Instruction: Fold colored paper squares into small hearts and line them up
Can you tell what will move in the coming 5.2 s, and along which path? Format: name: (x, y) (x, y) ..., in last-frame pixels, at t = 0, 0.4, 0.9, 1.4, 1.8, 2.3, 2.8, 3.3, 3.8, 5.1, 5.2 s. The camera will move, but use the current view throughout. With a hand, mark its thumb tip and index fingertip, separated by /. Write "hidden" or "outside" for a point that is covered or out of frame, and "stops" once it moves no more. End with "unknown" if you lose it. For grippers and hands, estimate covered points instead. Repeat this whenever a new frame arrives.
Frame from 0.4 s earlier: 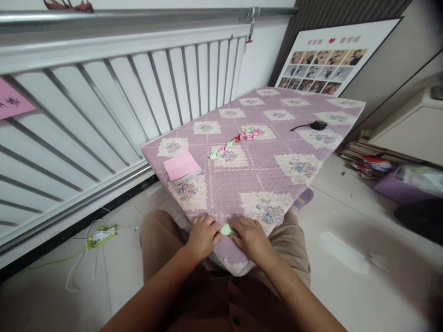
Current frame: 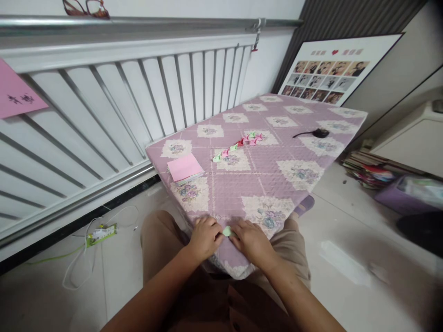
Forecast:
light green folded paper: (226, 231) (227, 229) (228, 226) (230, 223) (230, 229) (227, 227) (228, 227) (228, 227) (229, 235) (224, 235) (225, 235)
left hand: (223, 235)/(221, 234) (222, 232)/(223, 232) (226, 230)/(230, 231) (229, 227)/(236, 224) (224, 226)/(234, 224) (225, 223)/(231, 226) (230, 233)/(232, 226) (229, 234)/(230, 238) (229, 242)/(230, 245) (218, 231)/(221, 232) (220, 231)/(222, 232)
right hand: (232, 236)/(232, 231) (231, 232)/(232, 233) (238, 229)/(232, 228) (235, 225)/(233, 229) (235, 229)/(231, 230) (231, 233)/(229, 239) (231, 231)/(229, 230) (232, 222)/(237, 219) (230, 226)/(232, 236) (230, 233)/(230, 234) (230, 233)/(230, 235)

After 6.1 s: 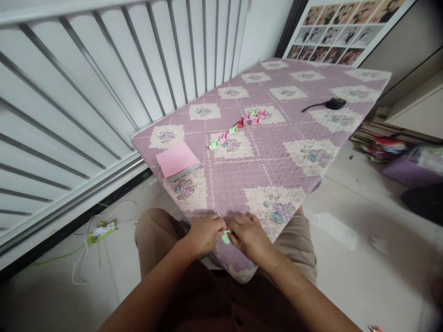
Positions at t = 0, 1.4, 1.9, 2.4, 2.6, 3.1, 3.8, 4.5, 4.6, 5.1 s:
left hand: (220, 232)/(223, 233) (220, 240)/(223, 238) (223, 255)/(228, 239) (221, 256)/(227, 241) (220, 257)/(227, 241) (222, 235)/(221, 230) (222, 238)/(225, 233) (227, 243)/(225, 245) (227, 244)/(226, 244) (224, 239)/(223, 243)
right hand: (230, 231)/(229, 232) (235, 247)/(227, 239) (234, 250)/(230, 236) (233, 251)/(230, 237) (234, 239)/(234, 239) (233, 234)/(234, 229) (232, 236)/(231, 234) (233, 241)/(232, 244) (233, 242)/(232, 243) (235, 237)/(237, 241)

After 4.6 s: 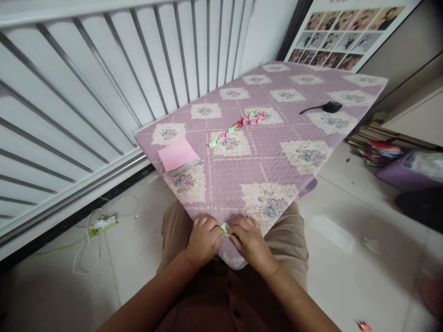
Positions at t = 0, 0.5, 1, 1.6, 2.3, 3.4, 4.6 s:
left hand: (223, 233)/(223, 234) (221, 229)/(219, 233) (220, 226)/(217, 230) (224, 226)/(217, 224) (219, 231)/(220, 230) (217, 221)/(219, 225) (217, 229)/(221, 226)
right hand: (229, 231)/(228, 233) (231, 227)/(232, 231) (230, 225)/(235, 232) (229, 224)/(234, 230) (234, 233)/(233, 234) (237, 223)/(237, 228) (240, 229)/(236, 224)

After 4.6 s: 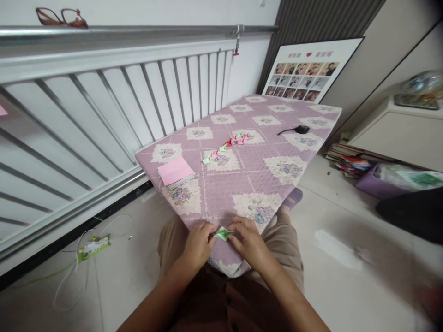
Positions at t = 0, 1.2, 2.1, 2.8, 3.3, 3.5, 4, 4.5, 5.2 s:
light green folded paper: (222, 233) (221, 229) (227, 225) (239, 162) (241, 146) (241, 146) (241, 145) (241, 145) (236, 145)
left hand: (212, 237)/(216, 233) (214, 235)/(217, 233) (217, 233)/(221, 234) (234, 167)/(235, 166) (237, 150)/(237, 148) (237, 150)/(237, 148) (236, 149)/(237, 148) (237, 152)/(237, 148) (219, 222)/(225, 222)
right hand: (232, 234)/(229, 230) (228, 230)/(224, 225) (254, 193)/(252, 195) (252, 172)/(253, 167) (251, 172)/(252, 166) (251, 171)/(251, 166) (252, 172)/(251, 167) (251, 170)/(251, 166) (242, 186)/(245, 178)

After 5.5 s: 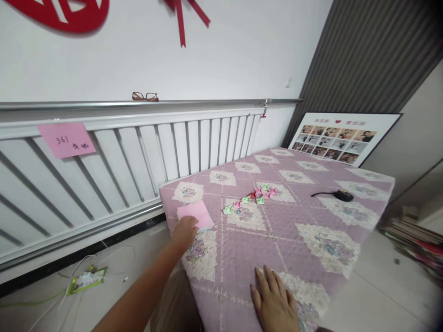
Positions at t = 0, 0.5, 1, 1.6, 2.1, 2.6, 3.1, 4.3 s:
pink paper square: (195, 215) (193, 215) (191, 212) (242, 315) (244, 316) (246, 314) (244, 312) (243, 310)
left hand: (196, 227)/(199, 223) (197, 228)/(199, 226) (192, 220)/(194, 222) outside (218, 324)/(225, 323) (229, 324)/(232, 304) outside/(249, 326) (229, 317)/(228, 285)
right hand: (254, 290)/(257, 272) (254, 288)/(257, 271) (254, 287)/(257, 271) outside/(249, 322) outside (263, 322)/(261, 320) (263, 321)/(269, 330) (234, 327)/(238, 299)

